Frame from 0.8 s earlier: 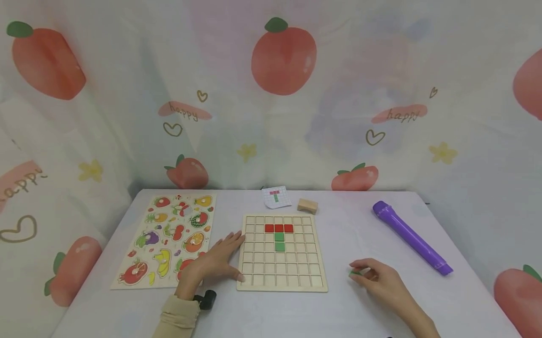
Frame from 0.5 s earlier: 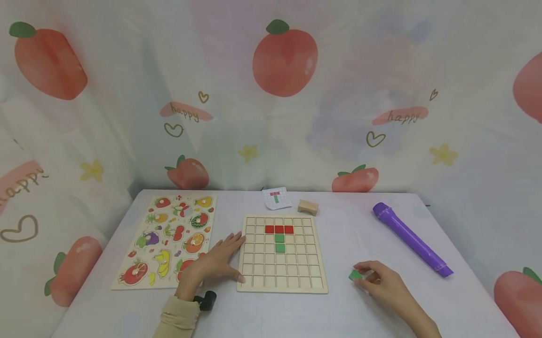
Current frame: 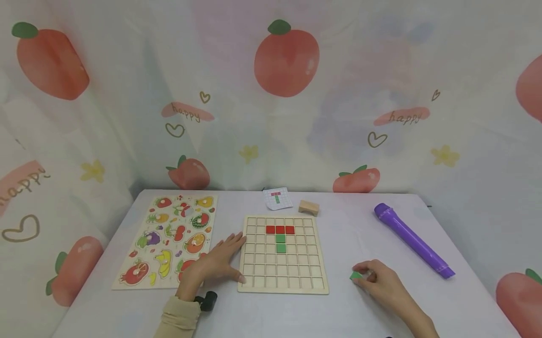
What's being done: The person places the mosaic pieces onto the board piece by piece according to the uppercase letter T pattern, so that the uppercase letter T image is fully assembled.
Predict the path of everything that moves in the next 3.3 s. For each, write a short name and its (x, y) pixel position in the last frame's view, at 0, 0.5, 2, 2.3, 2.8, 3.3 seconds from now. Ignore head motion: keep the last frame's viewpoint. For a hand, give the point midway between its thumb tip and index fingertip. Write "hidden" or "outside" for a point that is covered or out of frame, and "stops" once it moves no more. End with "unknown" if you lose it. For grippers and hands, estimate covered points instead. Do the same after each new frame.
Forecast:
green square mosaic tile: (357, 276) (349, 278) (300, 255) (291, 254) (282, 255) (281, 257)
right hand: (363, 275) (355, 271) (311, 253) (303, 252) (293, 254) (291, 256)

